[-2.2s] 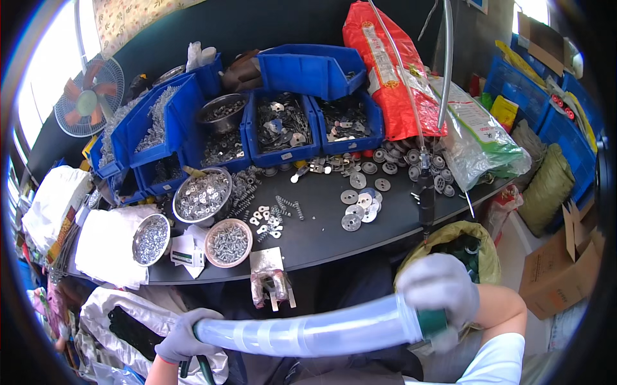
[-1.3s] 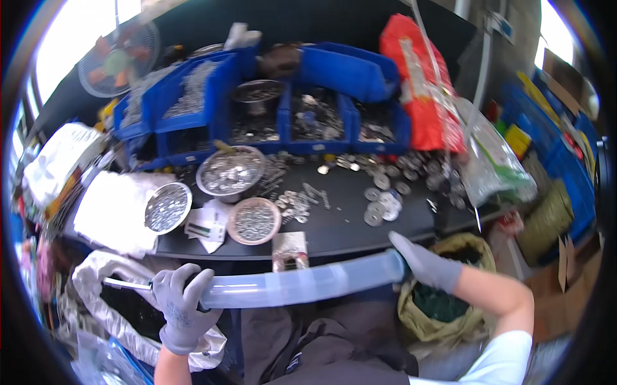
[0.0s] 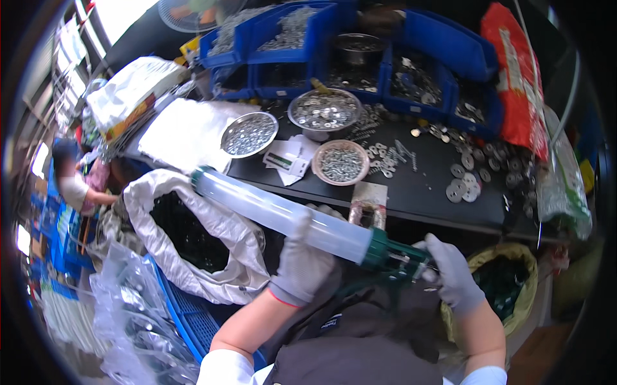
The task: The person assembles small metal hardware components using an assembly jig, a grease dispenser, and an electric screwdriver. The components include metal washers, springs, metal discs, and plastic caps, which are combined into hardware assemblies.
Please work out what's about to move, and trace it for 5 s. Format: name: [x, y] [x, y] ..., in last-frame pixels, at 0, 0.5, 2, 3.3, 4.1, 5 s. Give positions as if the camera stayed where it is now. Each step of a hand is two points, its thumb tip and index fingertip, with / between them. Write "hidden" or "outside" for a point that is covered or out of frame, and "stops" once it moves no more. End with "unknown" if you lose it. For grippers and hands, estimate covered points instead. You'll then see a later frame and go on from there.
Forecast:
clear-barrel dispenser gun with green handle: [313, 228] [354, 265] [354, 265] [353, 259] [354, 262] [349, 270]
green and white label sticker: [281, 161] [281, 161] [289, 174] [362, 267] [356, 268] [349, 270]
left hand: [304, 215]/[318, 212] [366, 262]/[367, 253] [305, 200]/[311, 196] [289, 256]/[279, 231] [337, 293]/[344, 268] [379, 278]/[382, 265]
right hand: [429, 243]/[412, 261] [443, 243]/[452, 236] [320, 189]/[312, 166] [380, 286]/[379, 270] [366, 292]/[367, 269] [405, 289]/[405, 270]

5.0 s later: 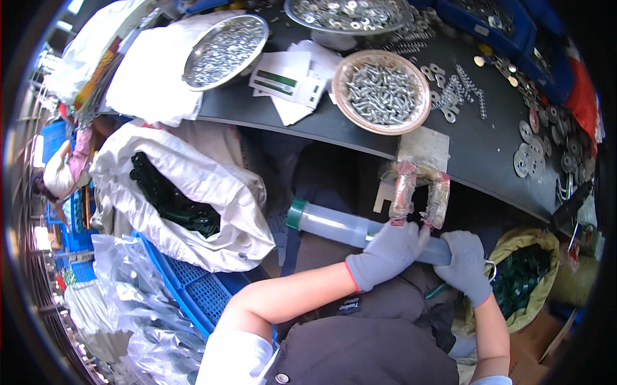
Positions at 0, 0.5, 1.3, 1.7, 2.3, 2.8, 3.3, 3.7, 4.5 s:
clear-barrel dispenser gun with green handle: [376, 237] [466, 191] [423, 151] [323, 185] [283, 177] [283, 178] [291, 180] [285, 173] [264, 172]
clear plastic bag: [154, 72] [154, 72] [154, 72] [154, 77] [151, 79] [170, 73] [157, 76] stops
left hand: [411, 248]/[417, 231] [453, 262]/[445, 188] [192, 114]/[188, 114] [185, 112]/[187, 112] [151, 98]/[154, 98] [123, 79]/[127, 74] [185, 117]/[182, 114] [185, 114]/[192, 111] [156, 111]/[162, 110]
right hand: [439, 264]/[442, 241] [455, 294]/[542, 225] [425, 302]/[433, 253] [397, 308]/[401, 253] [365, 297]/[362, 241] [363, 301]/[363, 244] [371, 304]/[370, 244] [357, 290]/[356, 233] [347, 289]/[353, 244]

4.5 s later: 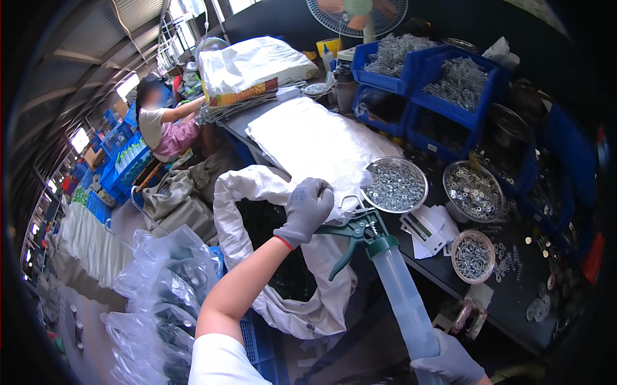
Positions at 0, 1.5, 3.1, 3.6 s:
clear-barrel dispenser gun with green handle: [396, 279] [452, 257] outside outside
clear plastic bag: [323, 154] [406, 183] [103, 374] outside
left hand: [325, 190]/[327, 191] [464, 172]/[414, 104] outside/[122, 381] outside
right hand: [410, 363]/[417, 340] [427, 345]/[455, 307] [419, 280]/[414, 255] [396, 306]/[386, 289]

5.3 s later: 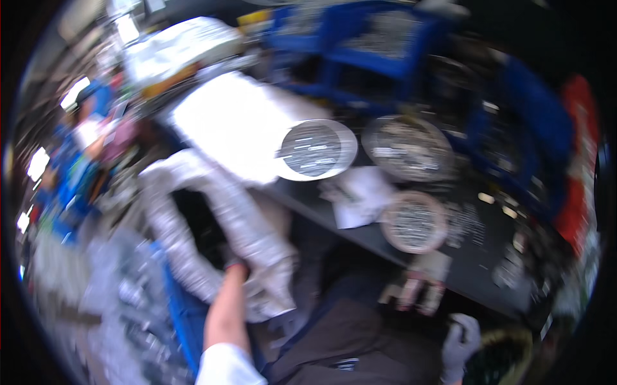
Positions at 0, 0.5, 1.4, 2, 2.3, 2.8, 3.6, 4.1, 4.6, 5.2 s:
green dispenser handle frame: hidden [142, 290] [489, 226] [490, 213] [485, 199] [494, 212] [460, 192] [432, 212] [478, 261] [496, 297]
short metal spring: hidden hidden [496, 251] [487, 238] [487, 228] [501, 244] hidden hidden hidden hidden
flat metal release plate: hidden hidden [529, 203] [489, 194] [484, 195] [509, 249] [457, 201] [425, 229] [472, 283] [492, 317]
metal drive washer with spring: hidden hidden hidden hidden hidden hidden [453, 237] [441, 225] [481, 262] hidden
long metal rod: hidden hidden hidden hidden hidden hidden hidden hidden [565, 313] [545, 314]
left hand: [210, 241]/[223, 237] [155, 281]/[159, 277] [486, 258]/[485, 230] [488, 238]/[483, 221] [490, 215]/[481, 206] [496, 236]/[489, 215] [472, 242]/[457, 180] [433, 260]/[427, 206] [473, 311]/[466, 249] [478, 330]/[493, 289]
right hand: [453, 321]/[450, 317] [455, 218]/[457, 207] [495, 259]/[498, 251] [493, 217]/[493, 203] [491, 214]/[491, 207] [505, 274]/[514, 257] [462, 248]/[459, 241] [445, 237]/[443, 233] [488, 268]/[481, 259] [535, 326]/[538, 321]

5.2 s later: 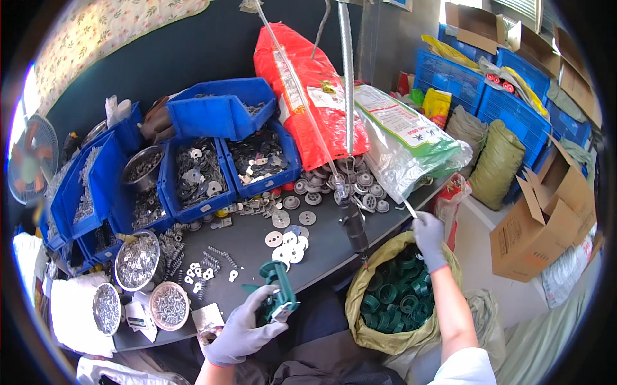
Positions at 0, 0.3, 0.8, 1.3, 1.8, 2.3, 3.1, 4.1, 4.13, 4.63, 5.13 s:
green dispenser handle frame: [278, 292] [272, 289] [144, 296] [122, 311] [131, 314] [113, 354] [225, 349] [207, 350] [207, 350] [221, 358] [220, 359]
flat metal release plate: [282, 312] [281, 305] [178, 282] [171, 300] [175, 296] hidden hidden hidden hidden hidden hidden
metal drive washer with spring: hidden hidden hidden [145, 289] [157, 293] [148, 320] hidden hidden hidden hidden hidden
long metal rod: [410, 209] [439, 169] [228, 278] [183, 318] [195, 320] [207, 372] hidden hidden hidden hidden hidden
coiled metal spring: hidden hidden hidden hidden hidden hidden hidden [188, 318] [190, 328] [225, 346] [222, 348]
green plastic cap: hidden hidden hidden hidden hidden hidden hidden hidden hidden [351, 288] [209, 347]
left hand: [286, 328]/[272, 287] [288, 321]/[272, 284] [180, 301]/[171, 275] [170, 319]/[145, 294] [180, 318]/[154, 291] [190, 360]/[152, 324] [247, 370]/[244, 360] [188, 321]/[185, 309] [191, 336]/[187, 324] [231, 355]/[217, 336] [243, 360]/[211, 331]
right hand: [421, 219]/[421, 212] [478, 163]/[475, 152] [324, 288]/[294, 272] [271, 316]/[235, 307] [254, 316]/[231, 304] [245, 346]/[242, 344] [263, 362]/[265, 360] [401, 296]/[401, 289] [398, 298]/[398, 290] [361, 283]/[354, 272] [270, 274]/[267, 262]

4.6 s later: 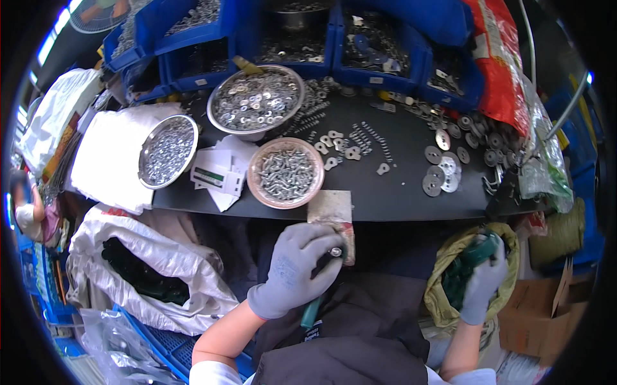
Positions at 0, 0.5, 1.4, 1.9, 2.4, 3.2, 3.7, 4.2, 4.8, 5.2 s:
green plastic cap: [485, 247] [329, 252] [323, 249] [331, 250] [331, 250] [331, 250] [331, 250] [331, 250] [335, 253] [339, 253]
perforated metal disc: [432, 187] [428, 183] [326, 251] [330, 251] [330, 251] [330, 251] [330, 251] [330, 251] [336, 253] [340, 255]
small metal screw: hidden hidden hidden hidden [288, 167] [338, 277] [349, 277] [364, 252] [337, 245] [332, 244]
black electric screwdriver: [501, 197] [501, 197] [501, 197] [504, 191] [493, 215] [482, 278] [489, 271] [490, 246] [468, 239] [449, 233]
left hand: [332, 265]/[337, 237] [343, 276]/[328, 226] [346, 274]/[335, 223] [290, 178]/[287, 159] [282, 168]/[285, 156] [322, 277]/[333, 262] [337, 278]/[346, 267] [309, 282]/[312, 252] [334, 291]/[342, 254] [336, 286]/[342, 259]
right hand: [481, 246]/[482, 233] [426, 190]/[430, 176] [344, 282]/[337, 258] [498, 190]/[515, 183] [479, 214]/[487, 198] [510, 298]/[510, 215] [514, 286]/[512, 215] [528, 242]/[517, 195] [466, 239]/[468, 182] [427, 235]/[437, 172]

